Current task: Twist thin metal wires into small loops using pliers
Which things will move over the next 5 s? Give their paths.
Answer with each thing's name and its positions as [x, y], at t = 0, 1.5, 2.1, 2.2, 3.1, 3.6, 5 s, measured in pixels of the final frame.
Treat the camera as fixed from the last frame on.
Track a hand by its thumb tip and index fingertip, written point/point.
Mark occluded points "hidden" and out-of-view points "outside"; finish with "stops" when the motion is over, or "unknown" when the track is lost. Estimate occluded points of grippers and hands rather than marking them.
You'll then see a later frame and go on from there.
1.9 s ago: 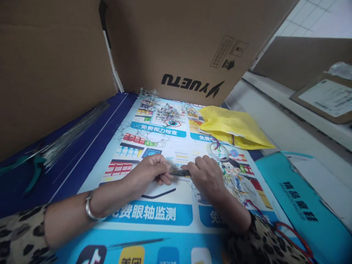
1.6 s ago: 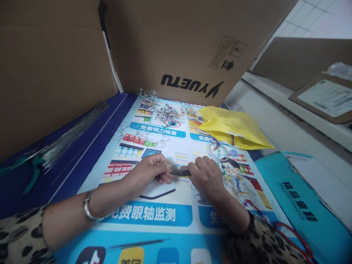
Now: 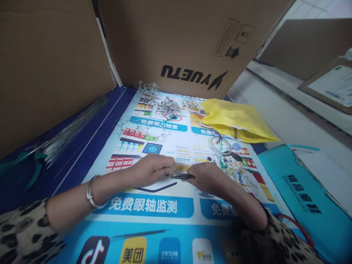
needle-nose pliers: [186, 177] [186, 165] [188, 162] [188, 163] [187, 162] [186, 163] [179, 169]
thin bent metal wire: [174, 172] [173, 163] [173, 160] [173, 160] [171, 157] [172, 157] [169, 159]
left hand: [171, 169]/[173, 178] [174, 158]/[168, 163] [171, 154]/[170, 163] [171, 154]/[171, 162] [166, 154]/[167, 158] [168, 153]/[168, 158] [168, 153]/[163, 161]
right hand: [184, 178]/[192, 179] [189, 160]/[193, 164] [190, 157]/[196, 162] [190, 157]/[196, 162] [190, 163]/[193, 163] [191, 163]/[192, 163] [183, 168]/[187, 169]

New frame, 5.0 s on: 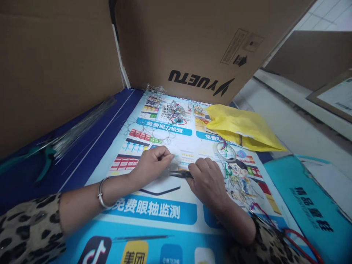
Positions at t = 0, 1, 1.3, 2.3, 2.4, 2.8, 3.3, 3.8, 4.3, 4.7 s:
needle-nose pliers: [183, 174] [182, 176] [182, 177] [182, 179] [183, 177] [195, 164] [197, 162] [202, 161] [204, 162] [201, 159]
thin bent metal wire: [173, 163] [174, 165] [175, 166] [177, 169] [178, 169] [183, 168] stops
left hand: [173, 156]/[168, 164] [175, 159]/[170, 166] [174, 159]/[169, 166] [175, 163]/[172, 170] [175, 163]/[174, 168] [178, 166]/[181, 169] [179, 165]/[176, 170] [182, 162]/[179, 166] stops
right hand: [187, 173]/[191, 174] [186, 176]/[189, 176] [186, 176]/[189, 177] [184, 178]/[187, 177] [187, 177]/[189, 177] [187, 168]/[186, 171] [183, 172]/[185, 176] [186, 167]/[187, 172] [186, 167]/[188, 171] [185, 166]/[187, 168]

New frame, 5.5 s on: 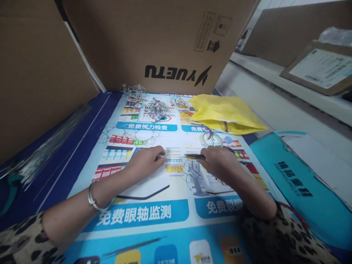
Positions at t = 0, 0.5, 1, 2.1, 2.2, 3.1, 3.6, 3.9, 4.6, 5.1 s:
needle-nose pliers: [197, 156] [202, 154] [201, 157] [202, 165] [202, 166] [204, 176] [210, 179] [211, 184] [205, 184] [208, 185]
thin bent metal wire: [168, 154] [169, 154] [175, 150] [179, 150] [180, 148] [175, 149] stops
left hand: [164, 159]/[164, 157] [161, 166]/[166, 162] [172, 156]/[171, 155] [177, 154]/[175, 152] [178, 152]/[177, 149] [184, 182]/[186, 185] [180, 181]/[182, 182] [179, 182]/[181, 184] [181, 185]/[183, 189] [181, 184]/[183, 189]
right hand: [200, 158]/[206, 157] [204, 156]/[210, 156] [204, 159]/[209, 157] [216, 164]/[213, 168] [215, 164]/[213, 168] [216, 173]/[216, 178] [220, 178]/[222, 182] [224, 182]/[222, 184] [220, 179]/[217, 183] [222, 180]/[220, 186]

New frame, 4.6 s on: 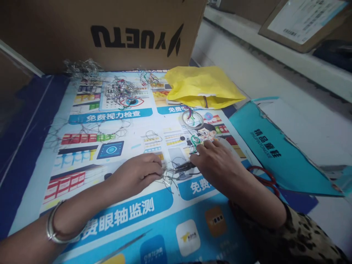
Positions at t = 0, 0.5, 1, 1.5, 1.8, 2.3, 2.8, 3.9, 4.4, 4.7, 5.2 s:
needle-nose pliers: [187, 166] [190, 167] [187, 162] [185, 165] [185, 167] [185, 170] [184, 169] [188, 167] [179, 161] [180, 159] [176, 161]
thin bent metal wire: [168, 174] [168, 173] [167, 168] [167, 169] [166, 171] [165, 172] [165, 171] [154, 155] [159, 159] [159, 159] [163, 161]
left hand: [161, 175]/[164, 178] [160, 174]/[164, 178] [158, 170]/[159, 167] [156, 178]/[164, 176] [155, 178]/[163, 176] [154, 175]/[161, 173] [155, 174]/[160, 171] [154, 160]/[149, 161] [156, 162]/[151, 165] [155, 163]/[151, 165] [160, 170]/[161, 157]
right hand: [201, 159]/[199, 163] [203, 160]/[201, 165] [190, 165]/[195, 165] [187, 168]/[193, 167] [189, 169]/[194, 168] [188, 173]/[194, 170] [189, 169]/[194, 168] [192, 169]/[198, 168] [183, 164]/[183, 161] [182, 162]/[184, 161] [186, 161]/[185, 162]

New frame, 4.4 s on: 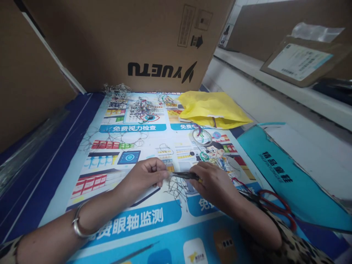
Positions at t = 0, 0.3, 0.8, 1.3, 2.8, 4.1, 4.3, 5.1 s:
needle-nose pliers: [189, 175] [189, 174] [186, 175] [188, 173] [182, 180] [188, 176] [185, 176] [184, 175]
thin bent metal wire: [171, 171] [172, 171] [174, 173] [171, 169] [168, 169] [168, 165] stops
left hand: [170, 172]/[165, 175] [170, 173]/[165, 175] [172, 181]/[173, 169] [165, 168]/[168, 169] [160, 173]/[166, 170] [160, 164]/[158, 174] stops
right hand: [192, 179]/[192, 176] [191, 176]/[194, 176] [195, 176]/[194, 177] [189, 176]/[192, 178] [177, 185]/[188, 194] [183, 178]/[191, 185] [182, 179]/[187, 185] [179, 178]/[187, 186]

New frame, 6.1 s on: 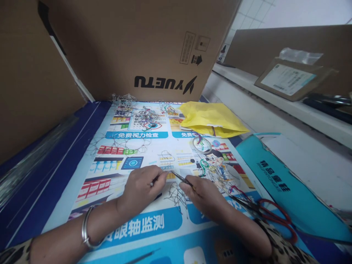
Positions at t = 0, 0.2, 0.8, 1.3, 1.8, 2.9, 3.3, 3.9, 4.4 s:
needle-nose pliers: [185, 180] [185, 180] [185, 180] [186, 181] [185, 185] [192, 173] stops
thin bent metal wire: [169, 172] [170, 172] [170, 171] [171, 172] [168, 179] [172, 159] [170, 160] [173, 161] [171, 156]
left hand: [163, 173]/[161, 182] [165, 175]/[159, 184] [166, 175]/[161, 184] [166, 176]/[168, 174] [162, 178]/[164, 180] [167, 162]/[171, 157] [163, 168]/[169, 164] [169, 173]/[174, 165] [173, 186]/[171, 187]
right hand: [181, 183]/[188, 192] [181, 182]/[189, 192] [181, 184]/[189, 192] [181, 183]/[188, 191] [181, 190]/[189, 191] [188, 175]/[194, 179] [192, 173]/[196, 177] [191, 174]/[195, 177] [191, 176]/[196, 176]

